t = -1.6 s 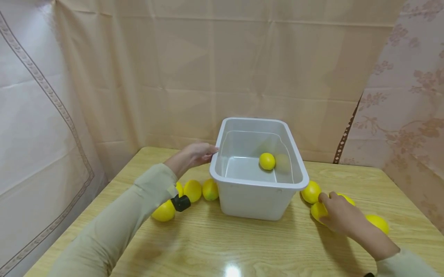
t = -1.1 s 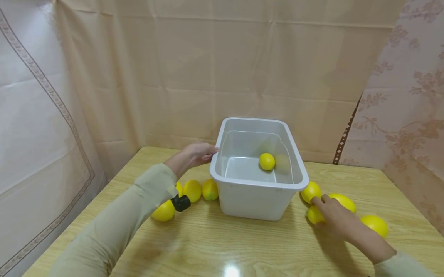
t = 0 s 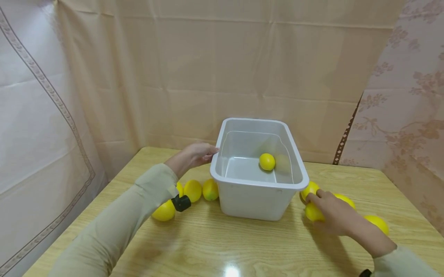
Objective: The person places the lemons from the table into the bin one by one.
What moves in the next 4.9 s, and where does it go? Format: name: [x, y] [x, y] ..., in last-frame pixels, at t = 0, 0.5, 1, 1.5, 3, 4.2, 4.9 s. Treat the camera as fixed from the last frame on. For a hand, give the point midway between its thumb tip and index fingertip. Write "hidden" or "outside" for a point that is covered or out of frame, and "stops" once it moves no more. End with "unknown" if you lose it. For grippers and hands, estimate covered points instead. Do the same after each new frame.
yellow lemon: [317, 212] [317, 205] [318, 200] [317, 194] [319, 172] [319, 155] [311, 145]
right hand: [310, 215] [310, 207] [311, 200] [311, 196] [311, 171] [312, 156] [304, 147]

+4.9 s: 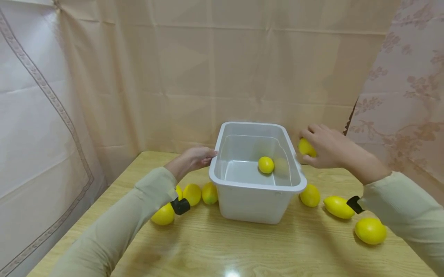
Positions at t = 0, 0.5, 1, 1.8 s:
yellow lemon: [309, 148] [302, 141] [296, 136] [278, 130]
right hand: [301, 150] [296, 144] [290, 139] [274, 132]

